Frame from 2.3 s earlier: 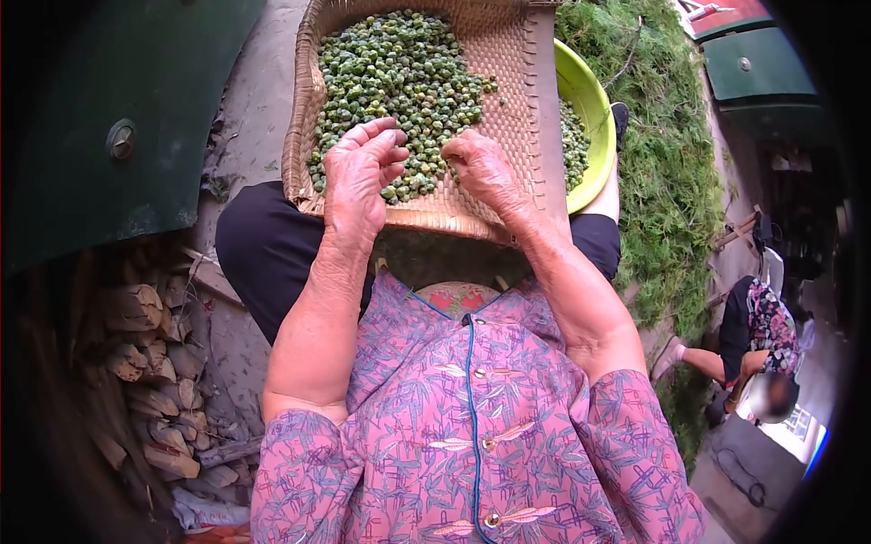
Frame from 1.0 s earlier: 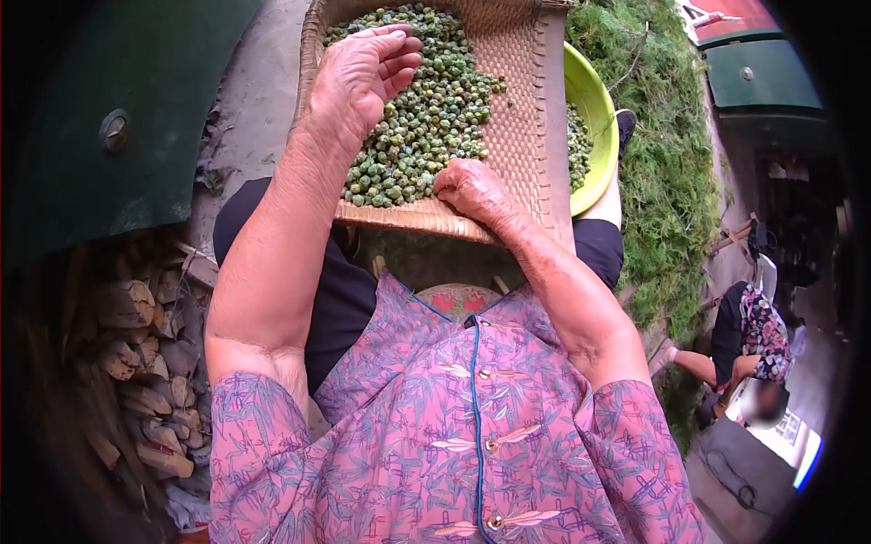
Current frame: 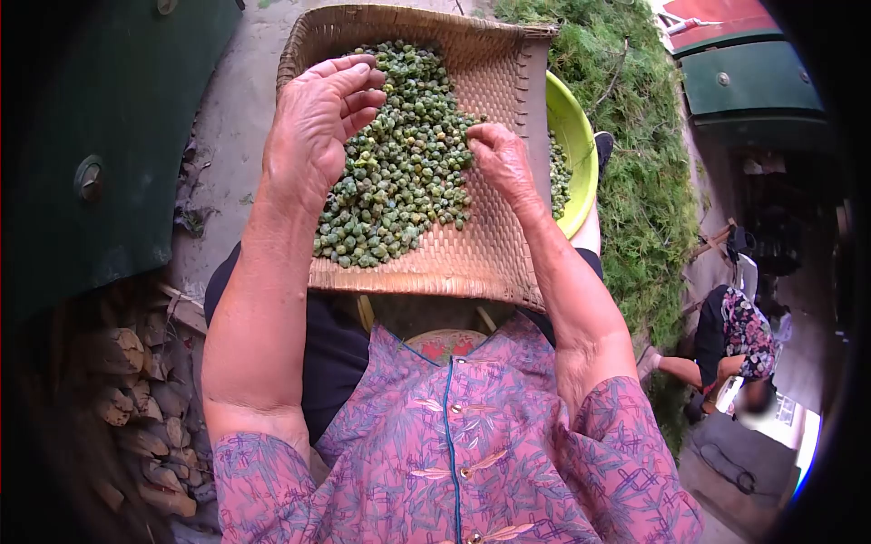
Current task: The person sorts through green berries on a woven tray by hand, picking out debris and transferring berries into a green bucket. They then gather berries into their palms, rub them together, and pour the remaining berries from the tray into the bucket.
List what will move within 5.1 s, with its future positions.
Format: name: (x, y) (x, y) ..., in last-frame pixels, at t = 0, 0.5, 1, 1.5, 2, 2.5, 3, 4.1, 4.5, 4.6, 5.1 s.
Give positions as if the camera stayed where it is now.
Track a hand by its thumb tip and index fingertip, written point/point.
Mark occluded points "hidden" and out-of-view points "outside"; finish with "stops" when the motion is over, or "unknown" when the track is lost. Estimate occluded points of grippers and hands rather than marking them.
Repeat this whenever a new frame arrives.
left hand: (363, 66)/(369, 61) (364, 62)/(367, 56) (369, 67)/(374, 61) (375, 67)/(378, 63) (377, 69)/(382, 65) (372, 66)/(377, 62) (376, 71)/(382, 65) (484, 195)/(476, 185) (491, 209)/(485, 195) (488, 211)/(488, 196) (454, 233)/(470, 219)
right hand: (469, 146)/(468, 132) (453, 175)/(445, 155) (505, 218)/(493, 213) (470, 191)/(465, 168) (471, 188)/(464, 170) (490, 185)/(491, 182) (477, 319)/(474, 312) (503, 182)/(498, 182) (511, 183)/(498, 188) (522, 187)/(509, 192) (487, 327)/(477, 320)

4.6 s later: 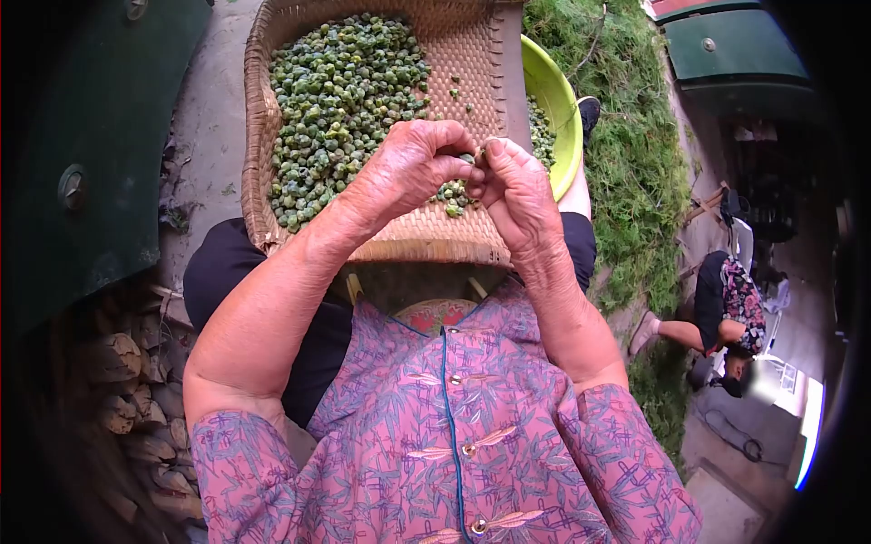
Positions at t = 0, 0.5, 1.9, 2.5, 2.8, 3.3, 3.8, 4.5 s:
handful of green berries: hidden hidden hidden hidden hidden hidden (441, 170) (587, 142)
left hand: (462, 169)/(462, 154) (431, 196)/(447, 181) (395, 69)/(400, 58) (405, 80)/(405, 70) (407, 96)/(408, 87) (411, 144)/(410, 138) (411, 163)/(408, 158) (553, 87)/(581, 98)
right hand: (496, 141)/(483, 147) (473, 292)/(462, 285) (443, 174)/(439, 163) (443, 193)/(447, 156) (440, 174)/(448, 149) (451, 211)/(452, 185) (458, 162)/(457, 157) (612, 126)/(616, 121)

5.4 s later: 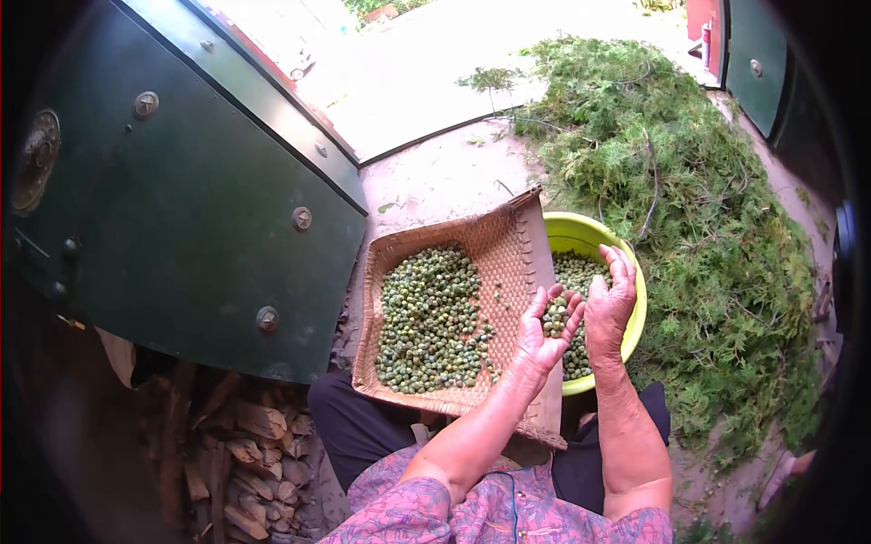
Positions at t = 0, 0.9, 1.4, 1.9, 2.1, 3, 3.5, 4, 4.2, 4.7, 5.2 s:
handful of green berries: (555, 317) (566, 302) (581, 289) (573, 291) (571, 294) (572, 295) (572, 302) (557, 305) (565, 303) hidden hidden
left hand: (538, 289)/(557, 287) (551, 275)/(572, 267) (557, 268)/(572, 260) (547, 268)/(571, 262) (541, 270)/(570, 264) (539, 274)/(569, 264) (525, 275)/(562, 264) (513, 273)/(554, 263) (514, 274)/(555, 265) (574, 279)/(582, 269) (491, 285)/(482, 264)
right hand: (603, 275)/(601, 251) (566, 272)/(574, 258) (614, 253)/(600, 249) (633, 257)/(614, 260) (632, 258)/(617, 261) (571, 270)/(578, 256) (620, 262)/(599, 260) (576, 277)/(578, 264) (599, 276)/(587, 270) (612, 272)/(596, 271) (597, 274)/(593, 271)

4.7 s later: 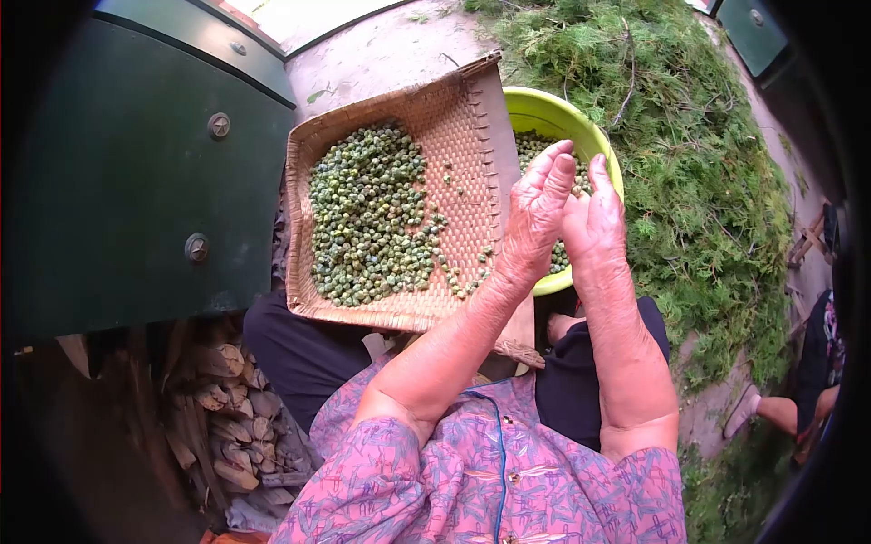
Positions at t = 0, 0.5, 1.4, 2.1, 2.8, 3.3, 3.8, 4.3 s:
handful of green berries: hidden hidden hidden hidden (391, 224) (486, 194) (512, 199) (523, 203)
left hand: (563, 159)/(568, 148) (440, 167)/(427, 143) (443, 177)/(433, 153) (441, 243)/(437, 222) (381, 198)/(399, 199) (477, 166)/(494, 168) (493, 166)/(510, 158) (493, 169)/(530, 154)
right hand: (603, 157)/(577, 153) (584, 157)/(575, 154) (579, 165)/(566, 160) (567, 166)/(555, 160) (541, 177)/(530, 171) (511, 231)/(514, 220) (546, 205)/(543, 192) (551, 211)/(551, 184)

